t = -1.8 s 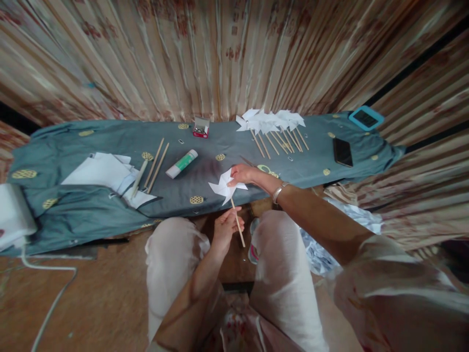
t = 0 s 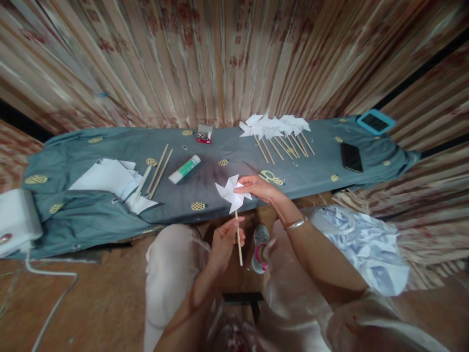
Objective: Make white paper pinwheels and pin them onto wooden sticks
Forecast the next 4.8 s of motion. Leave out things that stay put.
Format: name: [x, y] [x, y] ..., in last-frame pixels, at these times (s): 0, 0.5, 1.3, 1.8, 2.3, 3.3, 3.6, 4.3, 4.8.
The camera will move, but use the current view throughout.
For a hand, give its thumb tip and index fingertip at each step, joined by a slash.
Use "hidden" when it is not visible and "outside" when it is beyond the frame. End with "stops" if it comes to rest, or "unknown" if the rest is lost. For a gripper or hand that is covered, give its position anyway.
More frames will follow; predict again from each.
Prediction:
white paper pinwheel on a wooden stick: [234, 196] [242, 180] [248, 165] [241, 165] [240, 165] [242, 165] stops
left hand: [240, 220]/[245, 220] [248, 208]/[251, 208] [249, 190]/[252, 194] [243, 190]/[248, 195] [242, 188]/[246, 190] stops
right hand: [230, 194]/[234, 190] [242, 176]/[242, 173] [247, 159]/[247, 161] [241, 160]/[241, 161] [239, 161]/[241, 162] [242, 160]/[244, 163] [245, 157]/[246, 160] [248, 156]/[250, 158] [244, 159]/[246, 159]

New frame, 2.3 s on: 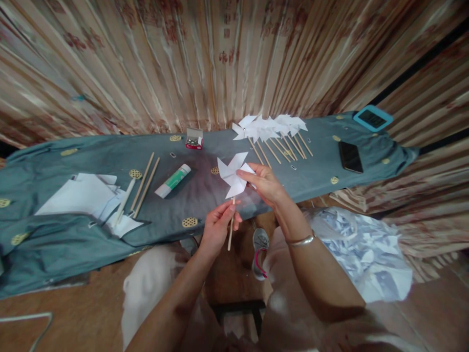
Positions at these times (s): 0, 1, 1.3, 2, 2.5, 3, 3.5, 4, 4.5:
right hand: [234, 173]/[236, 173] [236, 172]/[239, 173] [239, 169]/[241, 170] [243, 167]/[246, 167] [238, 170]/[241, 169] [234, 172]/[235, 170] [235, 169]/[242, 171] [234, 170]/[239, 173] [233, 174]/[236, 177]

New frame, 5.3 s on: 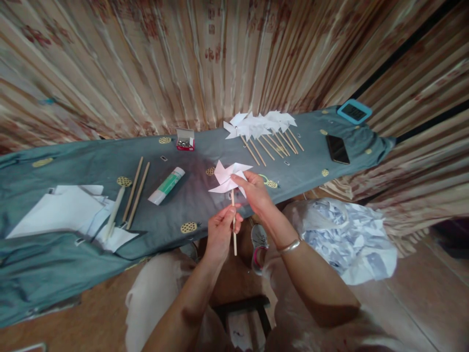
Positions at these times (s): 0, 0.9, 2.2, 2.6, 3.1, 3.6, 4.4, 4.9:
white paper pinwheel on a wooden stick: [230, 180] [225, 174] [226, 179] [230, 175] [231, 175] [233, 169] [237, 168] [238, 167]
left hand: [238, 206]/[242, 206] [235, 201]/[239, 199] [232, 206]/[234, 208] [239, 202]/[241, 202] [241, 199]/[242, 201] [239, 196]/[243, 198] [244, 200]/[244, 200] [244, 201]/[244, 201]
right hand: [230, 176]/[230, 178] [223, 169]/[227, 171] [227, 175]/[227, 176] [232, 173]/[231, 172] [232, 172]/[231, 172] [234, 165]/[234, 166] [239, 165]/[238, 167] [239, 165]/[240, 164]

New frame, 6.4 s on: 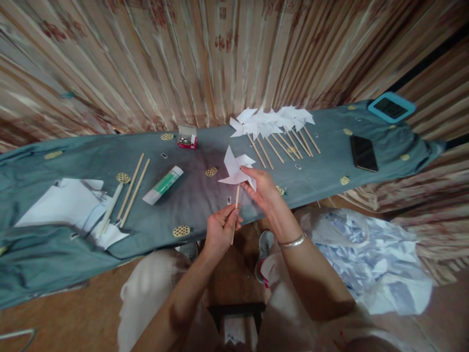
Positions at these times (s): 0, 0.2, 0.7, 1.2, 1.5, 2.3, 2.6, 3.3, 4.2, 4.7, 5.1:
left hand: [241, 209]/[243, 207] [241, 208]/[242, 208] [239, 206]/[240, 206] [239, 204]/[239, 206] [238, 203]/[238, 204] [237, 202]/[237, 203] [238, 203]/[238, 205] [241, 206]/[241, 206] [240, 205]/[240, 206] [238, 203]/[238, 203] [236, 200]/[235, 201]
right hand: [241, 168]/[242, 168] [238, 168]/[240, 168] [241, 167]/[242, 168] [239, 169]/[241, 169] [244, 166]/[244, 169] [243, 168]/[243, 169] [246, 165]/[245, 167] [245, 167]/[245, 166] [255, 159]/[256, 160] [252, 165]/[256, 166] [246, 174]/[250, 175]

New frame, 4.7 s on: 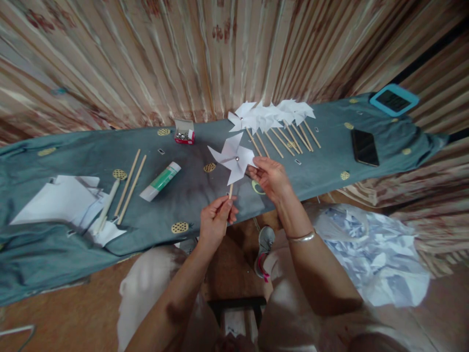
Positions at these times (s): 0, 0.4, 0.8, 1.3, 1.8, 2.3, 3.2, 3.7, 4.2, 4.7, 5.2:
right hand: [250, 160]/[255, 161] [245, 168]/[249, 170] [237, 173]/[242, 176] [235, 172]/[237, 179] [261, 150]/[258, 155] [254, 155]/[255, 157] [249, 160]/[251, 162] [245, 163]/[247, 167] [243, 161]/[243, 160] [240, 164]/[243, 160] [235, 166]/[237, 162]

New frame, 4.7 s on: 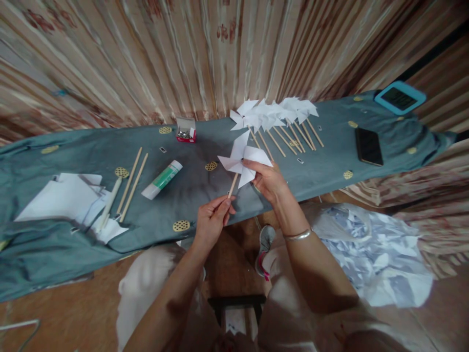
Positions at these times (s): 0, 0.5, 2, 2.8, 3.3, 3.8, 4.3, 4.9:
white paper pinwheel on a wooden stick: [242, 162] [236, 166] [224, 166] [224, 172] [221, 168] stops
left hand: [235, 198]/[236, 199] [233, 191]/[237, 196] [224, 168]/[222, 163] [226, 178]/[224, 174] [223, 173]/[222, 170] [225, 173]/[225, 171] [226, 171]/[223, 175] [223, 172]/[223, 171]
right hand: [242, 162]/[244, 159] [237, 164]/[239, 160] [223, 167]/[225, 164] [226, 171]/[225, 168] [235, 166]/[232, 164] [228, 173]/[223, 170] [225, 172]/[224, 172] [224, 174]/[224, 176]

